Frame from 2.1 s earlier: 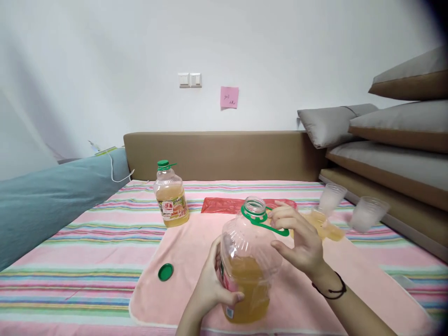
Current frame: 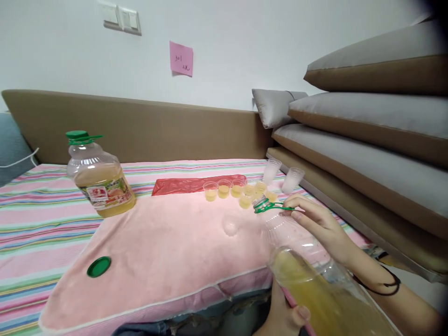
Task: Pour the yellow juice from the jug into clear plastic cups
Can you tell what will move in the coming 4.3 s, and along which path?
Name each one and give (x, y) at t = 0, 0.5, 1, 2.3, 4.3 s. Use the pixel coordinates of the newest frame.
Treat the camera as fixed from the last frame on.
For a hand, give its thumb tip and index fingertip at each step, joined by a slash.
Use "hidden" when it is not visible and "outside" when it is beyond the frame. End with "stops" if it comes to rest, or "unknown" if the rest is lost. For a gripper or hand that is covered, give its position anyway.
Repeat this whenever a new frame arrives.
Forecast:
open juice jug with pink label: (311, 275) (296, 268) (291, 269) (295, 272) (297, 274)
left hand: (303, 314)/(299, 260) (289, 303)/(290, 261) (283, 296)/(291, 260) stops
right hand: (289, 212)/(283, 216) (267, 215)/(267, 215) (261, 215)/(259, 215) (254, 213)/(262, 219) (248, 215)/(253, 221)

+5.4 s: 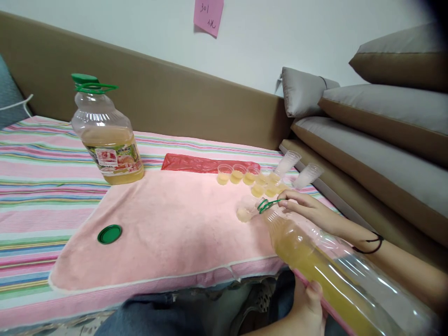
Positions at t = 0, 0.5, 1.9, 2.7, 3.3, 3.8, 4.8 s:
open juice jug with pink label: (335, 271) (334, 269) (336, 268) (363, 269) (203, 184) (139, 179) (139, 182)
left hand: (312, 290)/(316, 258) (309, 287)/(319, 257) (308, 283)/(318, 253) (380, 308)/(314, 227) (212, 227)/(176, 180) (169, 191)/(111, 181) (171, 198)/(84, 191)
right hand: (280, 202)/(281, 209) (278, 201)/(278, 208) (280, 198)/(279, 205) (425, 168)/(386, 173) (280, 112)/(271, 90) (230, 216)/(229, 204) (270, 212)/(267, 214)

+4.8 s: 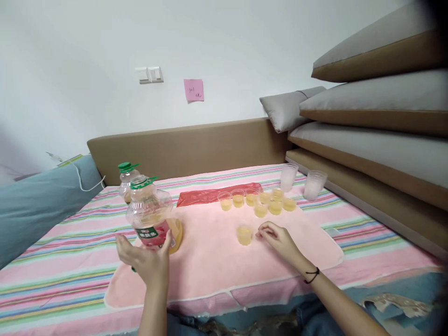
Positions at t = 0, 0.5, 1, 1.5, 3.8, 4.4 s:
clear plastic cup: (245, 234) (242, 233) (242, 214) (243, 209) (245, 214) (245, 214)
clear plastic cup: hidden hidden hidden hidden (314, 175) (307, 160)
left hand: (172, 231)/(120, 234) (251, 239)/(236, 223) (250, 215)/(240, 206) (252, 209)/(242, 201) (237, 245)/(236, 231) (238, 242)/(239, 230)
right hand: (259, 232)/(259, 235) (257, 229)/(252, 230) (264, 221)/(261, 219) (265, 219)/(263, 215) (308, 175)/(326, 165) (299, 167)/(312, 150)

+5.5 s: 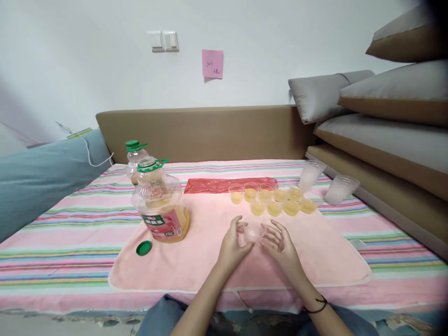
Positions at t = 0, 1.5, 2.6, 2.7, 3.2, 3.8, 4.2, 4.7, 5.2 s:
open juice jug with pink label: (161, 205) (161, 205) (160, 207) (159, 208) (162, 206) (166, 208) (179, 214) (178, 214) (204, 225)
left hand: (252, 244)/(242, 219) (162, 231)/(171, 242) (177, 219)/(135, 215) (177, 219)/(134, 215) (183, 224)/(134, 215) (182, 225)/(147, 208) (191, 234)/(160, 206) (182, 233)/(168, 205) (182, 244)/(195, 207)
right hand: (262, 240)/(271, 223) (267, 195)/(270, 207) (168, 179)/(160, 178) (161, 182)/(154, 180) (154, 195)/(154, 189) (158, 192)/(159, 184) (174, 200)/(175, 188) (172, 203)/(172, 188) (197, 194)/(198, 177)

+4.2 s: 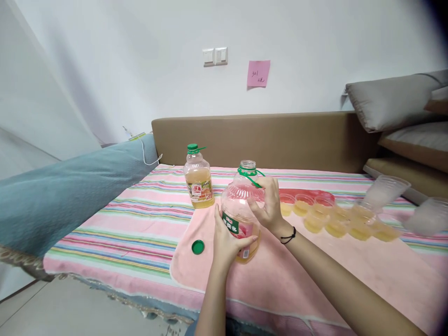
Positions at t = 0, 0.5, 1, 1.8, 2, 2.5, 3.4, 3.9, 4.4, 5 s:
open juice jug with pink label: (242, 213) (241, 213) (299, 230) hidden hidden outside outside outside outside outside
left hand: (255, 236)/(220, 203) (246, 233)/(227, 203) (274, 244)/(265, 208) outside unknown
right hand: (250, 198)/(252, 186) (246, 201)/(248, 186) (322, 192)/(323, 174) outside outside outside (415, 276)/(401, 263) (398, 270)/(386, 257) (394, 268)/(381, 257) (397, 271)/(382, 260)

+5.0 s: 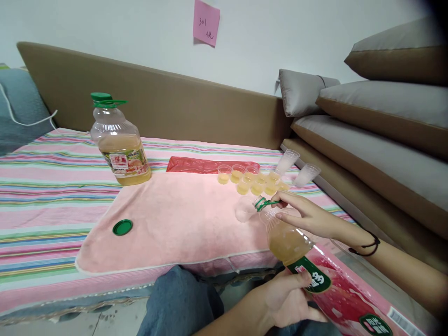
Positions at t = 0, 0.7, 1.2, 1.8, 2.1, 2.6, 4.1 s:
left hand: (314, 281)/(326, 272) (313, 280)/(328, 272) (312, 278)/(330, 272) (309, 276)/(333, 274) (311, 277)/(332, 274) (306, 274)/(332, 275) (308, 273)/(331, 270)

